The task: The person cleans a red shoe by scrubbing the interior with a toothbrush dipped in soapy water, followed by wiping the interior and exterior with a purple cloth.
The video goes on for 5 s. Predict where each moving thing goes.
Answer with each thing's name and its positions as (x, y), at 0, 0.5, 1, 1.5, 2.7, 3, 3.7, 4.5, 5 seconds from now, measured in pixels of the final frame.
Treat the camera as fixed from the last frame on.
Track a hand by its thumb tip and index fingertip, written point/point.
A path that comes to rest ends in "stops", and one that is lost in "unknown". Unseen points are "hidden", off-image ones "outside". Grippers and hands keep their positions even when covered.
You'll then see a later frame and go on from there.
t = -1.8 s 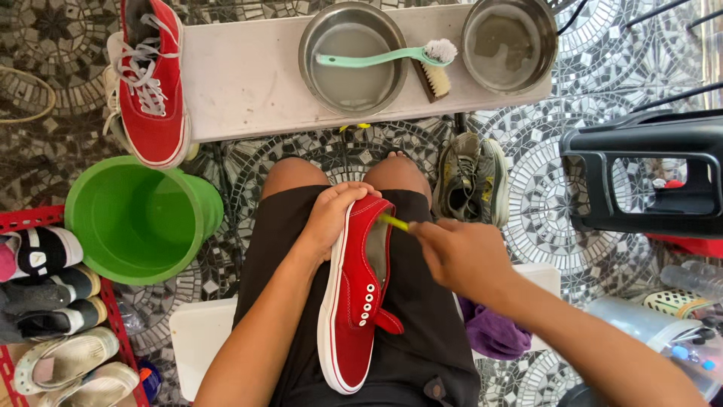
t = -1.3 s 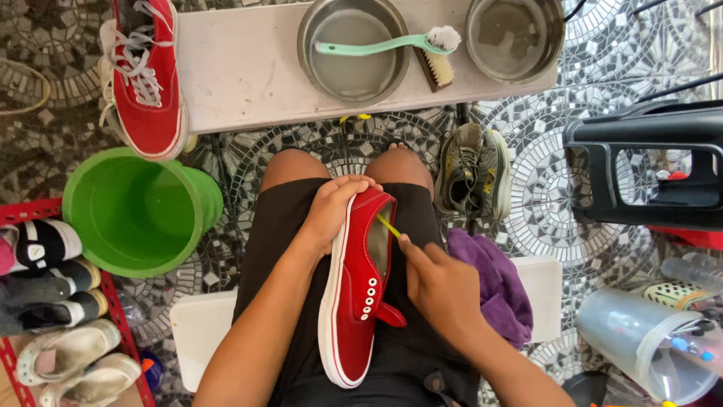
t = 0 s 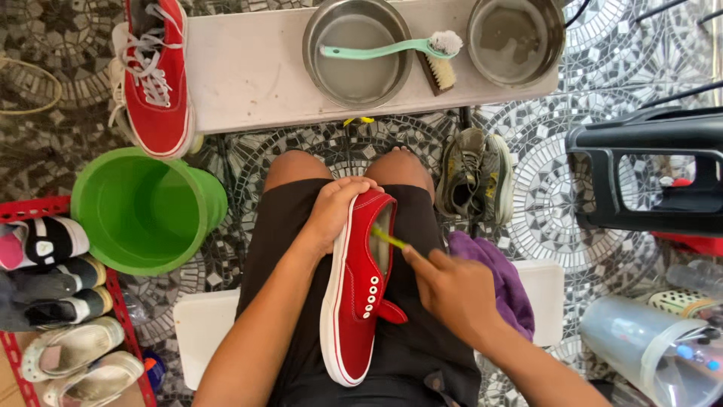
red canvas shoe without laces: (357, 284) (357, 281) (354, 285) (341, 272) (367, 248) (319, 281) (353, 294) (364, 288) (358, 287)
yellow toothbrush: (401, 245) (409, 227) (402, 232) (450, 239) (547, 245) (416, 283) (524, 64) (509, 41) (509, 41)
left hand: (367, 185)/(376, 183) (365, 183)/(375, 181) (365, 184)/(373, 182) (289, 171)/(296, 163) (230, 195)/(265, 156) (222, 185)/(267, 180) (324, 195)/(357, 188) (346, 191)/(370, 193) (339, 190)/(364, 191)
right hand: (420, 268)/(405, 254) (418, 245)/(403, 230) (421, 255)/(405, 240) (455, 265)/(444, 283) (471, 305)/(493, 279) (404, 349)/(419, 315) (525, 85)/(529, 73) (453, 69)/(452, 56) (412, 59)/(409, 72)

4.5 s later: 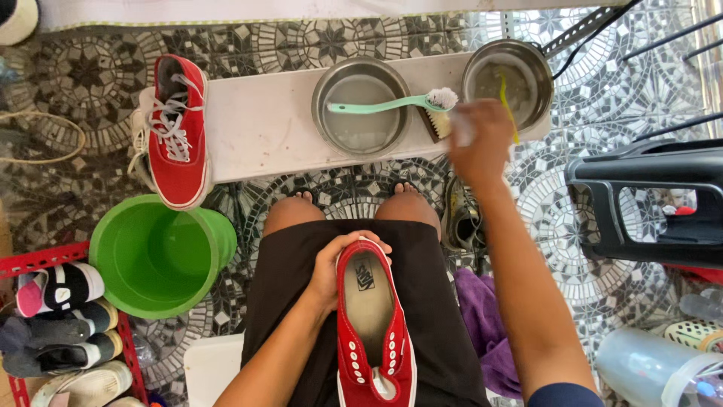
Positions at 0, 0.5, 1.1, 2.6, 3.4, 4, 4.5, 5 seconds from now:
mint green long-handled brush: (392, 104) (392, 104) (419, 98) (520, 125) (542, 133) (469, 317) (427, 325) (419, 327)
left hand: (355, 237)/(378, 239) (348, 236)/(371, 237) (350, 235)/(372, 236) (354, 235)/(377, 239) (369, 239)/(389, 243) stops
right hand: (454, 122)/(451, 112) (415, 114)/(412, 124) (430, 87)/(431, 88) (494, 116)/(507, 120) (528, 111)/(516, 120) (423, 295)/(420, 291) (400, 281)/(381, 274) (390, 278)/(381, 270)

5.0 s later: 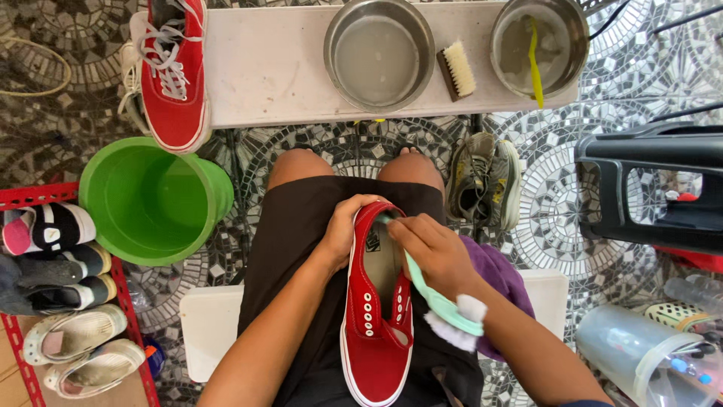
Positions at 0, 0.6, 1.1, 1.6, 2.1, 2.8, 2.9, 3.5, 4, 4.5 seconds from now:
mint green long-handled brush: (427, 289) (425, 292) (423, 289) (424, 279) (425, 275) (430, 271) (428, 266) (427, 270) (411, 270) (426, 281)
right hand: (399, 239)/(390, 230) (398, 241)/(388, 229) (388, 240)/(380, 236) (390, 230)/(384, 225) (384, 233)/(373, 232) (387, 240)/(374, 237) (390, 224)/(377, 221) (397, 245)/(381, 241) (395, 233)/(379, 222) (403, 258)/(385, 242)

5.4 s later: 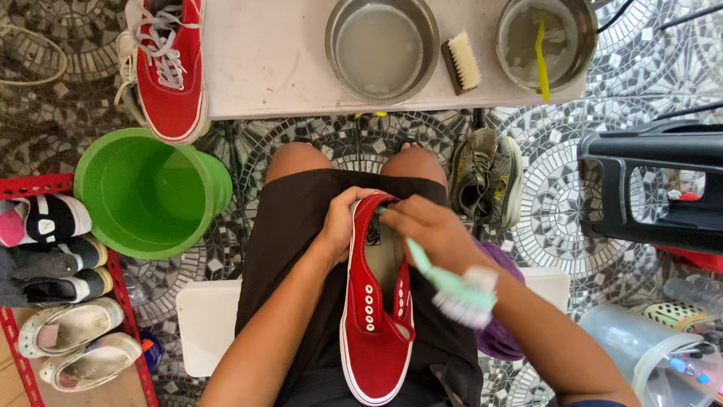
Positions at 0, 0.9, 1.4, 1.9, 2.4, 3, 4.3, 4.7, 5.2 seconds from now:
mint green long-handled brush: (429, 269) (431, 293) (427, 274) (439, 266) (434, 263) (440, 268) (428, 280) (443, 291) (423, 285)
left hand: (381, 189)/(396, 189) (377, 193)/(389, 193) (378, 188)/(395, 188) (376, 191)/(393, 190) (378, 191)/(392, 191) (370, 194)/(389, 193) (375, 192)/(390, 193) (377, 192)/(393, 194) (375, 188)/(382, 201)
right hand: (398, 230)/(381, 220) (404, 249)/(383, 244) (400, 234)/(384, 219) (400, 238)/(379, 237) (400, 220)/(387, 215) (387, 240)/(374, 244) (401, 240)/(380, 230) (404, 261)/(383, 259) (399, 234)/(383, 228)

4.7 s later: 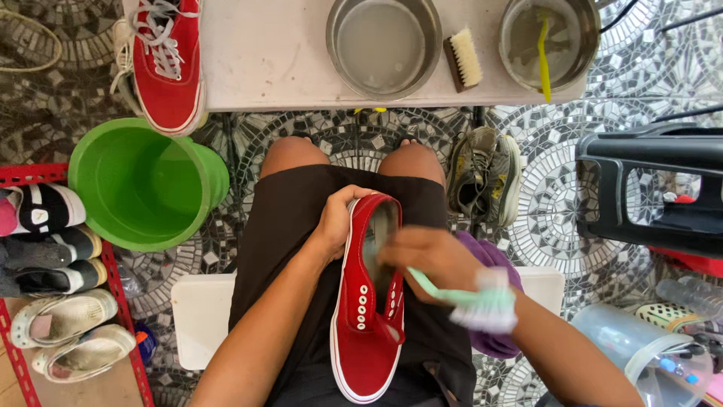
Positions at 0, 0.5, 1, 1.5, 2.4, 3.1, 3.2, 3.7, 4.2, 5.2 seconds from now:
red canvas shoe without laces: (367, 296) (369, 299) (370, 301) (370, 299) (370, 297) (367, 302) (365, 300) (367, 298) (366, 297) (372, 280)
mint green long-handled brush: (438, 292) (419, 285) (439, 277) (426, 270) (416, 280) (423, 282) (427, 286) (407, 284) (425, 294) (494, 305)
left hand: (374, 192)/(390, 194) (372, 188)/(379, 201) (370, 187)/(376, 204) (372, 191)/(386, 195) (370, 191)/(391, 192) (371, 196)/(394, 198) (372, 192)/(399, 197) (369, 193)/(389, 194) (367, 193)/(379, 195) (338, 181)/(373, 187)
right hand: (400, 261)/(379, 259) (396, 234)/(379, 227) (404, 240)/(387, 234) (400, 226)/(387, 216) (389, 228)/(374, 220) (390, 245)/(369, 244) (387, 254)/(366, 254) (389, 233)/(369, 225) (402, 254)/(387, 240) (446, 269)/(434, 260)

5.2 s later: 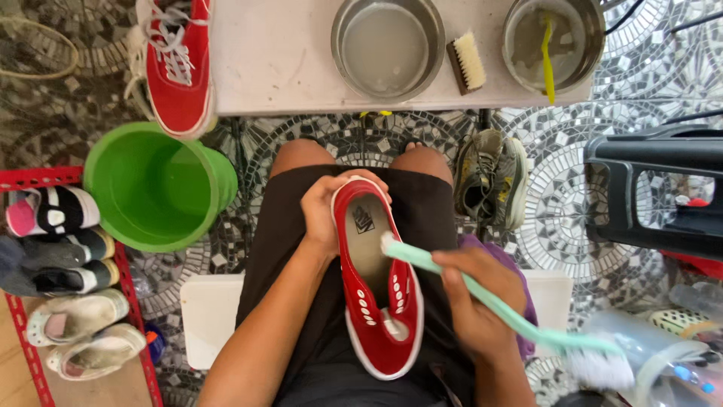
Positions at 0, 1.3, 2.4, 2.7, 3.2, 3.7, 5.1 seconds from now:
red canvas shoe without laces: (376, 278) (348, 268) (349, 240) (358, 240) (358, 238) (365, 235) (352, 237)
mint green long-handled brush: (497, 303) (397, 359) (337, 278) (328, 290) (343, 273) (328, 298) (350, 274)
left hand: (343, 181)/(378, 187) (282, 203)/(298, 202) (285, 181)/(306, 183) (291, 180)/(312, 180) (298, 181)/(321, 184) (302, 177)/(326, 178) (307, 178)/(334, 178)
right hand: (449, 267)/(437, 258) (355, 342)/(352, 316) (313, 230)/(310, 224) (303, 232)/(305, 219) (307, 230)/(301, 224) (316, 232)/(310, 212) (307, 224)/(309, 222)

